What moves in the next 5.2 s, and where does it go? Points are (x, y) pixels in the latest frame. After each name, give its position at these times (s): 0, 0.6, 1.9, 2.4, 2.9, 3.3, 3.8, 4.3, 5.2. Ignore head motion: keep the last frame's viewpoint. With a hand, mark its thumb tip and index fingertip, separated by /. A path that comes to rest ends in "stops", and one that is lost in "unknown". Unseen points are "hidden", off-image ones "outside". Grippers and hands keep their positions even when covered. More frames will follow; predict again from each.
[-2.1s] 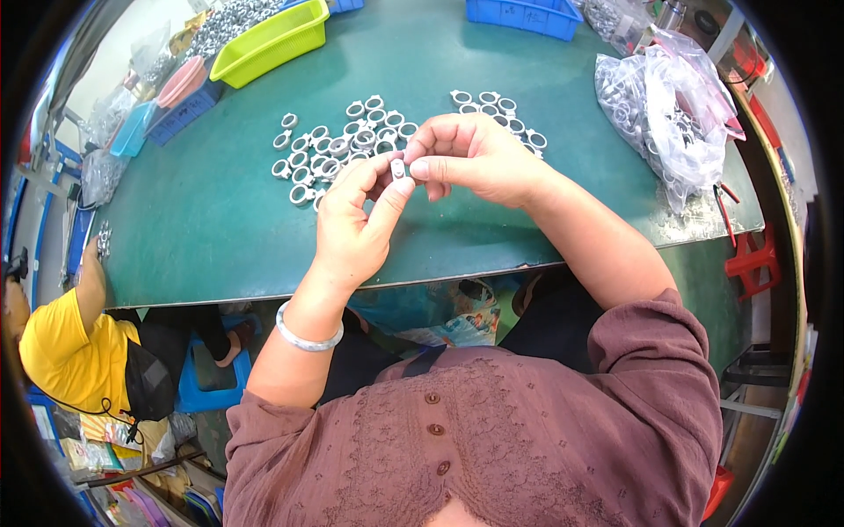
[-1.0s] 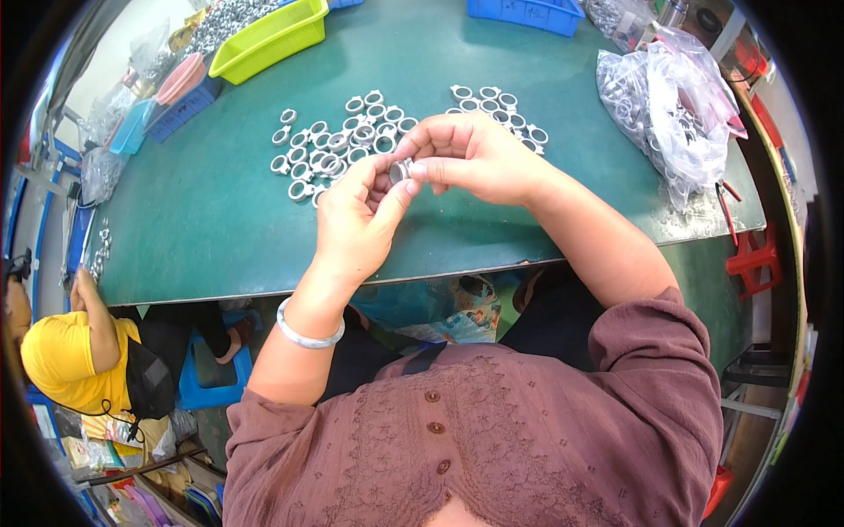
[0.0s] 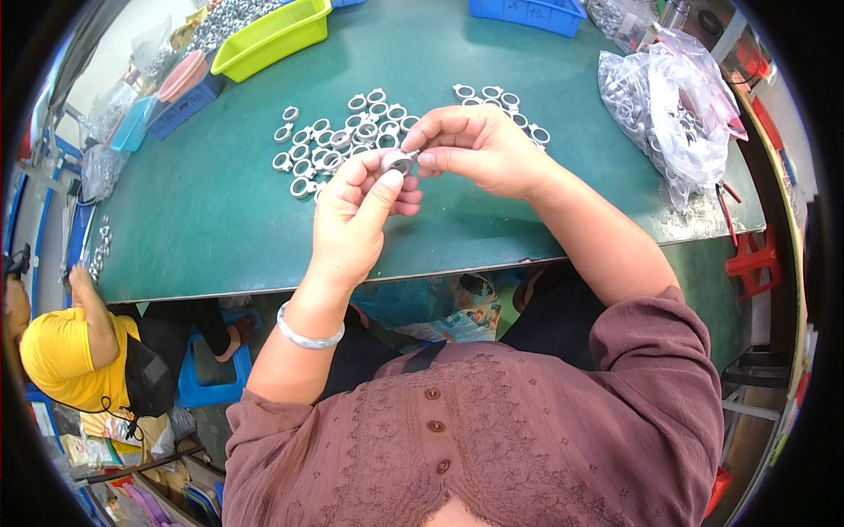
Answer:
silver metal ring clamp: (397, 163) (401, 172) (367, 206) (365, 205) (365, 205) (366, 206) (364, 206) hidden hidden
left hand: (395, 174)/(402, 155) (408, 191)/(374, 137) (406, 182)/(395, 153) (407, 186)/(391, 163) (412, 188)/(394, 163) (406, 184)/(399, 161) (405, 180)/(396, 165) (389, 171)/(395, 165) (384, 167)/(392, 139)
right hand: (426, 159)/(408, 149) (426, 167)/(401, 133) (415, 176)/(403, 150) (417, 177)/(397, 157) (419, 164)/(401, 152) (420, 160)/(403, 153) (419, 160)/(407, 160) (418, 157)/(408, 161) (418, 157)/(408, 149)

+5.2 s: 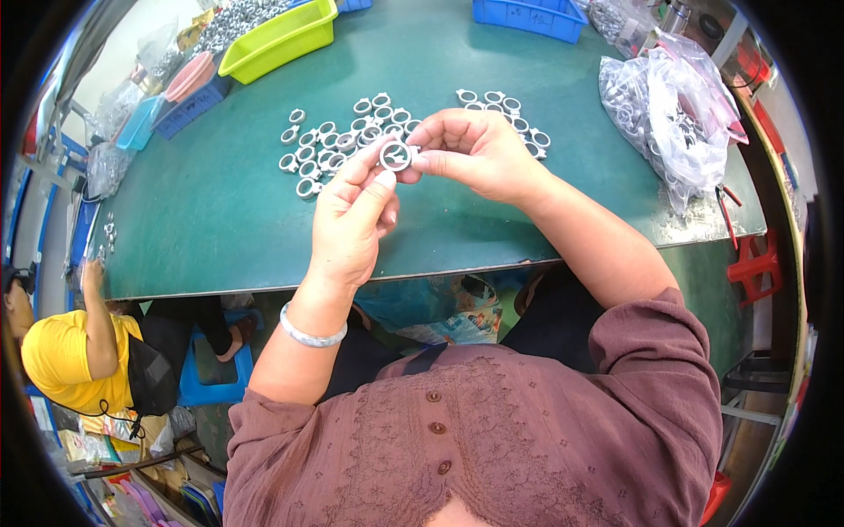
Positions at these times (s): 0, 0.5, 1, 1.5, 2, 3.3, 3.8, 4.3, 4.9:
silver metal ring clamp: (396, 155) (407, 167) (407, 165) (408, 166) (411, 166) (400, 170) (399, 170) (406, 170) (413, 171)
left hand: (388, 169)/(397, 142) (390, 171)/(405, 169) (388, 170)/(405, 167) (385, 171)/(404, 168) (390, 172)/(409, 171) (376, 174)/(405, 171) (377, 177)/(402, 173) (381, 176)/(406, 171) (388, 175)/(415, 173)
right hand: (421, 159)/(412, 151) (426, 147)/(406, 138) (424, 155)/(403, 137) (426, 165)/(399, 140) stops

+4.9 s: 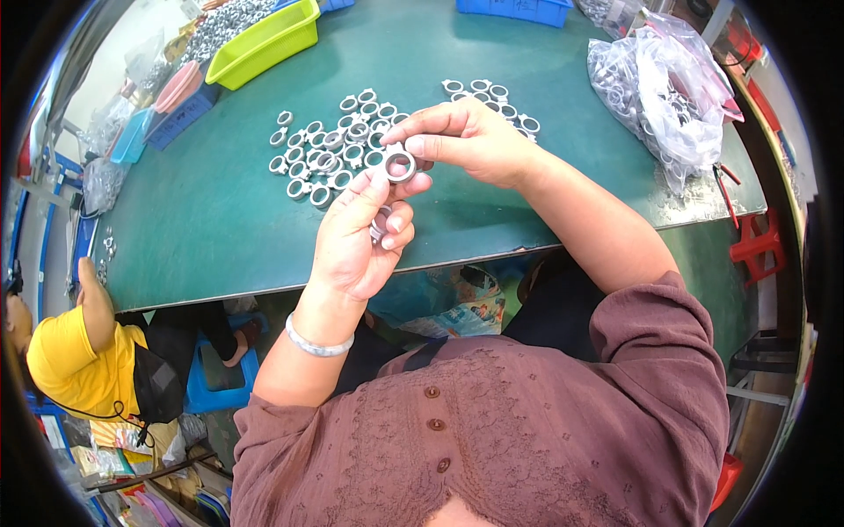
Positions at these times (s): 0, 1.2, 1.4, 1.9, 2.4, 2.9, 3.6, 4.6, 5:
silver metal ring clamp: (380, 224) (387, 230) (387, 233) (398, 247) (416, 256) (400, 238) (412, 239) hidden hidden
silver metal ring clamp: (400, 165) (403, 174) (404, 175) (429, 180) (449, 189) (451, 194) (478, 195) hidden hidden
left hand: (374, 170)/(402, 166) (383, 177)/(415, 173) (381, 177)/(416, 175) (395, 183)/(428, 184) (418, 193)/(446, 199) (454, 217)/(428, 180) (462, 228)/(437, 170) (370, 280)/(370, 272) (373, 266)/(370, 255)
right hand: (412, 149)/(388, 142) (417, 153)/(409, 148) (420, 152)/(411, 149) (440, 151)/(420, 144) (461, 165)/(439, 156) (481, 188)/(461, 169) (506, 192)/(490, 170) (690, 67)/(697, 60) (495, 111)/(486, 94)

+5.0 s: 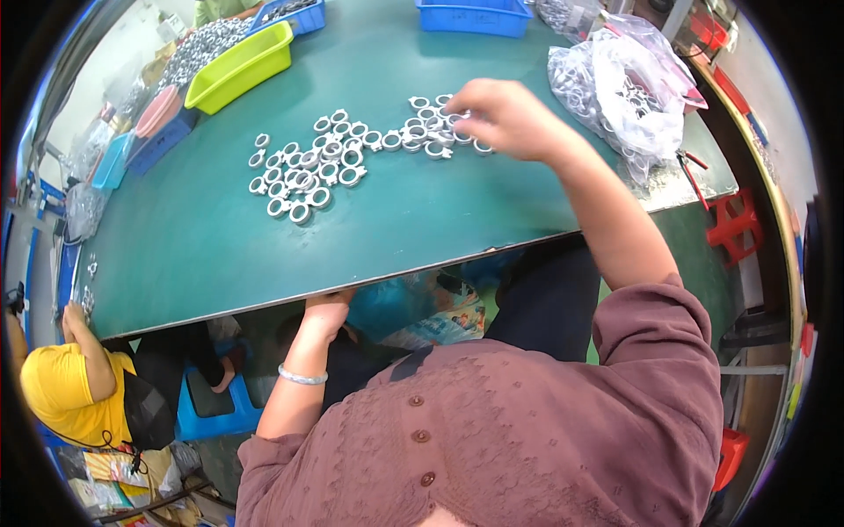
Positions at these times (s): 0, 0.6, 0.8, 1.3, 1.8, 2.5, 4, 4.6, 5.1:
silver metal ring clamp: (351, 158) (359, 158) (356, 159) (361, 176) (337, 182) (338, 189) (350, 191) (371, 195) (341, 178)
left hand: (353, 280)/(350, 270) (368, 286)/(362, 266) (401, 342)/(409, 319) (346, 195)/(335, 176) (329, 192)/(338, 183) (333, 198)/(342, 187) (341, 206)/(345, 196) (362, 212)/(373, 205) (341, 204)/(344, 184)
right hand: (461, 122)/(452, 107) (377, 159)/(361, 145) (374, 167)/(358, 156) (384, 188)/(370, 172) (367, 194)/(346, 171) (363, 195)/(350, 185) (364, 177)/(358, 181) (365, 182)/(360, 190) (368, 197)/(337, 175)

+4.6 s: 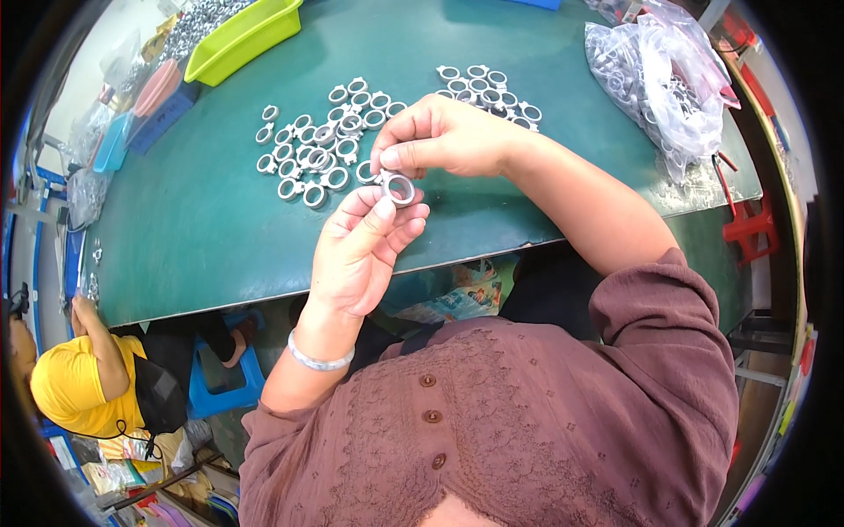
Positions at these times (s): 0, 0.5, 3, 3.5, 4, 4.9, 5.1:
silver metal ring clamp: (398, 188) (368, 170) (384, 165) (383, 176) (381, 176) (392, 174) (393, 174)
left hand: (384, 200)/(397, 192) (361, 192)/(364, 168) (369, 190)/(377, 171) (361, 188)/(380, 181) (360, 186)/(378, 182) (376, 189)/(384, 181) (375, 189)/(385, 177)
right hand: (388, 166)/(381, 174) (392, 185)/(355, 158) (399, 182)/(374, 156) (400, 176)/(373, 161) (402, 163)/(380, 154) (408, 156)/(382, 152) (408, 155)/(384, 151)

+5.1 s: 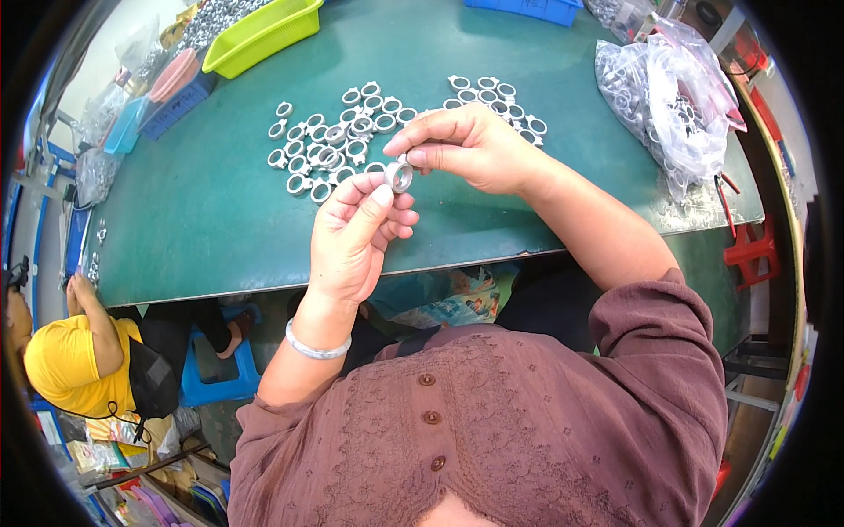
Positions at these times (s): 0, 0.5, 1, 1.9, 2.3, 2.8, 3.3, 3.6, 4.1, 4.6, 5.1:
silver metal ring clamp: (400, 177) (396, 178) (390, 179) (377, 184) (376, 190) (381, 188) (368, 186) (367, 187) (374, 196) (364, 199) (371, 220)
silver metal ring clamp: (407, 116) (407, 116) (407, 116) (408, 116) (409, 134) (409, 124) (399, 156) (392, 163) (391, 175) (395, 163) (393, 164)
left hand: (381, 189)/(391, 179) (381, 180)/(393, 172) (401, 199)/(358, 150) (390, 197)/(364, 169) (392, 200)/(363, 181) (399, 201)/(369, 187) (410, 184)/(383, 139) (409, 180)/(391, 143) (410, 184)/(392, 152) (400, 188)/(395, 164) (368, 168)/(392, 170)
right hand: (415, 159)/(392, 153) (416, 162)/(394, 155) (417, 169)/(394, 159) (431, 136)/(415, 118) (424, 147)/(417, 136) (414, 133)/(419, 126) (407, 140)/(406, 164) (410, 154)/(399, 168) (410, 166)/(400, 165) (411, 145)/(408, 156) (411, 144)/(406, 155)

